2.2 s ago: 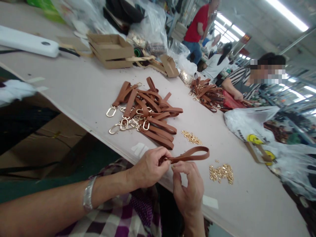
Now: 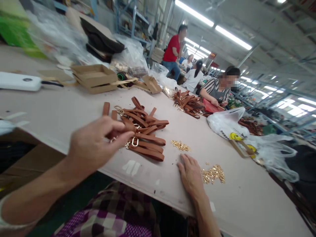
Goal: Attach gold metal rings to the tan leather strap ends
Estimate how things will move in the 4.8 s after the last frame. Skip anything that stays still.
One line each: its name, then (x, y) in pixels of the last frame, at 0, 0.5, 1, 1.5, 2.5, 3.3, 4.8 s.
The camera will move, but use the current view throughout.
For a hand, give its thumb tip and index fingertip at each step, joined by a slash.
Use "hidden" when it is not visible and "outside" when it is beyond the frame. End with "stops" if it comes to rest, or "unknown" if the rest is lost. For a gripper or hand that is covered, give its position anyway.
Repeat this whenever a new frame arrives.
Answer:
tan leather strap with gold clasp: (117, 135) (129, 170) (133, 167) (155, 164) (173, 179) (165, 171) (174, 178)
left hand: (131, 133)/(126, 132) (148, 178)/(156, 177) (112, 171)/(117, 164) (133, 176)/(133, 184) (155, 195)/(162, 186) (156, 177)/(157, 173) (156, 187)/(158, 190)
right hand: (181, 163)/(181, 155) (179, 156)/(181, 150) (182, 157)/(183, 153) (169, 187)/(168, 186) (162, 193)/(165, 193) (219, 187)/(220, 182) (168, 194)/(165, 191)

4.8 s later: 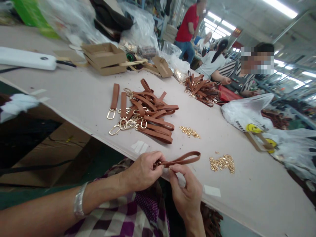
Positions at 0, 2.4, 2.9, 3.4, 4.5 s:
tan leather strap with gold clasp: (115, 97) (116, 96) (111, 95) (131, 104) (177, 144)
left hand: (161, 167)/(163, 169) (118, 107)/(109, 103) (108, 104)/(107, 103) (127, 120)/(130, 113) (166, 158)/(176, 155)

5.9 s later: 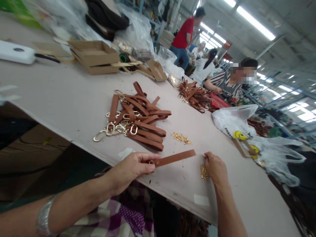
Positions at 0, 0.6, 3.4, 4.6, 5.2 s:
tan leather strap with gold clasp: (114, 109) (114, 109) (141, 128) (169, 154) (178, 159)
left hand: (158, 168)/(160, 161) (157, 166)/(159, 168) (130, 131)/(135, 140) (155, 167)/(164, 164) (165, 175)/(168, 172)
right hand: (208, 158)/(205, 156) (167, 175)/(164, 174) (186, 141)/(184, 144) (161, 169)/(161, 170) (173, 172)/(176, 170)

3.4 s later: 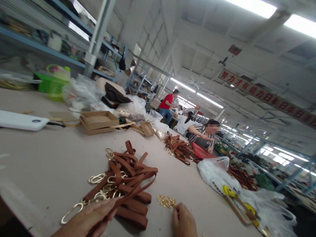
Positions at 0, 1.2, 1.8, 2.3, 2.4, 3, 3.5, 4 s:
tan leather strap with gold clasp: (127, 196) (156, 235) outside outside outside (151, 234) (152, 236) outside
left hand: (117, 204)/(119, 216) outside outside outside outside outside outside outside
right hand: (176, 209)/(174, 214) outside outside outside/(202, 232) (207, 236)/(202, 232) (199, 235)/(197, 232) outside outside

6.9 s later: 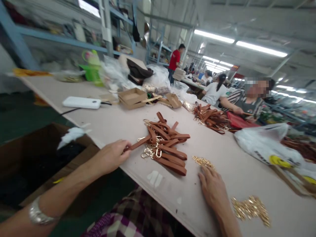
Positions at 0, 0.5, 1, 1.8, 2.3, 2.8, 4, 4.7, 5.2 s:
tan leather strap with gold clasp: (139, 143) (141, 146) (175, 162) (197, 176) (205, 186) (193, 176) (197, 178) (202, 183) hidden
left hand: (129, 151)/(129, 151) (130, 155)/(134, 160) (170, 181)/(172, 176) (186, 195)/(191, 194) (191, 202)/(197, 201) (193, 198)/(193, 197) (187, 196)/(185, 197) (180, 199)/(187, 199) (168, 153)/(170, 150)
right hand: (199, 173)/(199, 166) (207, 176)/(203, 172) (207, 177)/(207, 177) (189, 194)/(187, 191) (194, 197)/(198, 200) (254, 214)/(252, 209) (192, 201)/(188, 201) (191, 201)/(194, 199) unknown

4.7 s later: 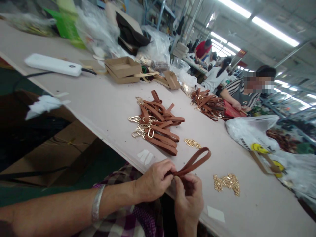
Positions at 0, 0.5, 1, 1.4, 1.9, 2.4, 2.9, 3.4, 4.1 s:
tan leather strap with gold clasp: (165, 133) (168, 134) (164, 129) (175, 127) (184, 148) (188, 158) (197, 165) (184, 161) (195, 168)
left hand: (169, 176)/(176, 176) (161, 134)/(164, 131) (156, 126)/(155, 127) (170, 137)/(166, 136) (175, 160)/(180, 156) (177, 169)/(186, 167) (178, 176)/(189, 171) (180, 170)/(185, 163) (183, 172)/(186, 168)

